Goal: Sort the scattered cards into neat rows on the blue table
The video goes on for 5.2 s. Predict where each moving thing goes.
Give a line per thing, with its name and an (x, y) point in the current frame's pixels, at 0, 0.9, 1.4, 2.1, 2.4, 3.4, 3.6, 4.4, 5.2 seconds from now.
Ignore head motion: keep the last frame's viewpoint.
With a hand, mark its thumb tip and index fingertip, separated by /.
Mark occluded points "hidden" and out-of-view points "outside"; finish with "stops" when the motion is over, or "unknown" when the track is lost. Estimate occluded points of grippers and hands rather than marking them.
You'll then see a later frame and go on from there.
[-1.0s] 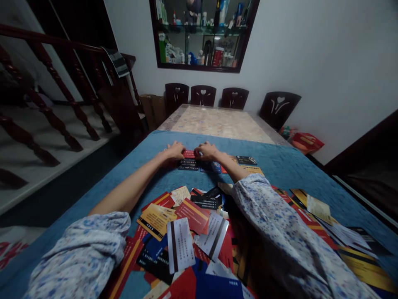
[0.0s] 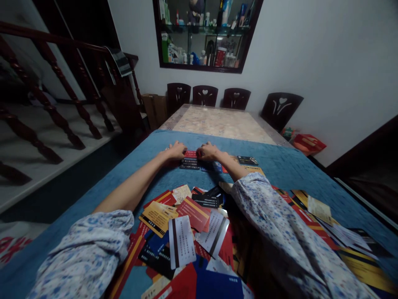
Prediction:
red card with gold stripe: (195, 214) (195, 214) (195, 214) (195, 214) (188, 207) (180, 194) (179, 193) (181, 185) (184, 183)
left hand: (184, 157)/(186, 155) (177, 176)/(181, 169) (187, 196)/(188, 182) (184, 194)/(186, 183) (180, 188)/(184, 181) (176, 191)/(178, 185) (172, 188)/(176, 186) (169, 181)/(177, 175) (172, 181)/(178, 179)
right hand: (198, 158)/(197, 155) (198, 166)/(194, 162) (196, 187)/(192, 178) (188, 192)/(185, 182) (186, 198)/(186, 187) (186, 194)/(187, 189) (187, 187)/(187, 186) (192, 177)/(187, 177) (193, 180)/(192, 182)

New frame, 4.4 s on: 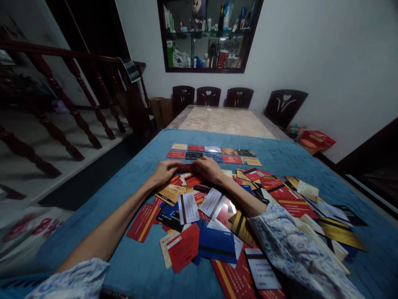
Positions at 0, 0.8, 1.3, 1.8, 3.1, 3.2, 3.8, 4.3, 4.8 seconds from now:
red card with gold stripe: (187, 168) (189, 167) (194, 159) (190, 164) (187, 165) (188, 164) (188, 163) (189, 160) (193, 151)
left hand: (177, 168)/(183, 164) (180, 168)/(185, 167) (180, 167)/(185, 164) (185, 165)/(187, 167) (178, 167)/(181, 161) (178, 168)/(181, 161) (178, 166)/(183, 158) (182, 168)/(187, 156) (185, 157)/(189, 150)
right hand: (196, 166)/(192, 166) (197, 168)/(196, 170) (198, 158)/(195, 156) (192, 166)/(187, 163) (199, 164)/(193, 161) (199, 165)/(192, 160) (198, 167)/(193, 156) (198, 167)/(195, 155) (201, 157)/(199, 150)

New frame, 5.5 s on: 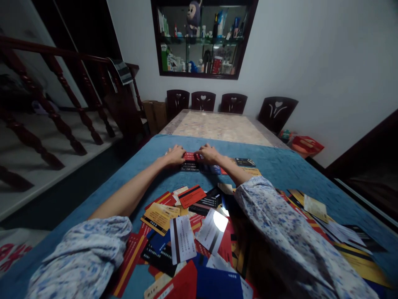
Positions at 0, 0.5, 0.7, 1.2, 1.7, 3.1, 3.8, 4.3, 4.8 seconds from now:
orange-red card with black stripe: (192, 196) (192, 196) (192, 196) (192, 196) (192, 196) (189, 198) (189, 196) (188, 191) (186, 187)
left hand: (183, 159)/(186, 159) (183, 160)/(185, 159) (183, 161)/(186, 159) (184, 160)/(187, 159) (180, 162)/(184, 161) (182, 192)/(185, 190) (187, 205)/(189, 194) (182, 194)/(182, 192) (176, 186)/(181, 187)
right hand: (198, 161)/(195, 158) (197, 161)/(196, 158) (197, 161)/(196, 158) (198, 161)/(195, 157) (200, 163)/(196, 159) (198, 195)/(193, 189) (201, 199)/(193, 192) (194, 195)/(192, 191) (193, 187)/(192, 187)

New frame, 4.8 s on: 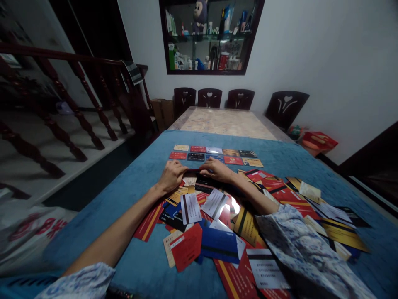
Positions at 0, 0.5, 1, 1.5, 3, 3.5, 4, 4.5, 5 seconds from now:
orange-red card with black stripe: (193, 172) (193, 167) (190, 163) (192, 163) (188, 166) stops
left hand: (185, 171)/(189, 172) (182, 167)/(187, 166) (180, 168)/(184, 167) (179, 165)/(184, 161) (178, 171)/(183, 162) (179, 172)/(183, 161) (177, 170)/(183, 160) (181, 171)/(183, 158) (183, 171)/(187, 163)
right hand: (199, 172)/(198, 173) (201, 170)/(197, 169) (195, 163)/(194, 164) (195, 161)/(193, 160) (197, 169)/(191, 161) (197, 170)/(191, 160) (196, 170)/(191, 160) (195, 170)/(193, 160) (191, 172)/(193, 160)

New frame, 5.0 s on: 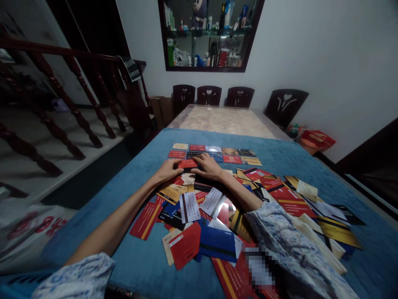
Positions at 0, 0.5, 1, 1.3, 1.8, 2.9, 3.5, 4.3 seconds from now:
orange-red card with black stripe: (187, 164) (186, 163) (179, 157) (176, 154) stops
left hand: (182, 170)/(186, 162) (180, 168)/(183, 157) (173, 163)/(177, 154) (170, 159)/(175, 152) (170, 158)/(173, 154) (171, 159)/(174, 154) (188, 168)/(193, 165) (201, 183)/(206, 183)
right hand: (190, 171)/(192, 158) (192, 170)/(191, 159) (186, 163)/(186, 154) (183, 160)/(184, 154) (182, 159)/(184, 155) (185, 157)/(185, 152) (203, 167)/(200, 166) (209, 189)/(205, 182)

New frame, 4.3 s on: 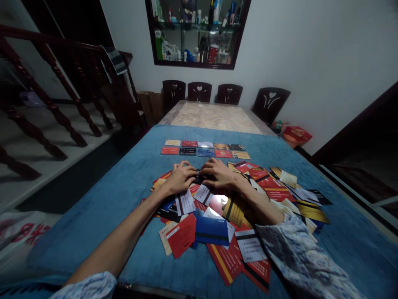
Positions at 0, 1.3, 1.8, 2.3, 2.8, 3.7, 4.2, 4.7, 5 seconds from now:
black card with white text: (199, 177) (194, 171) (191, 172) (193, 170) (193, 166) (191, 164) (191, 163) (192, 164) (190, 160)
left hand: (195, 178)/(199, 177) (190, 172)/(193, 171) (187, 168)/(191, 168) (187, 166)/(190, 166) (182, 165)/(189, 162) (182, 164)/(186, 158) (184, 168)/(187, 156) (183, 170)/(188, 159) (181, 167)/(187, 156)
right hand: (202, 183)/(198, 177) (198, 173)/(196, 169) (198, 170)/(196, 167) (200, 167)/(196, 165) (201, 164)/(198, 163) (202, 165)/(196, 157) (199, 169)/(196, 156) (199, 171)/(197, 157) (197, 167)/(196, 156)

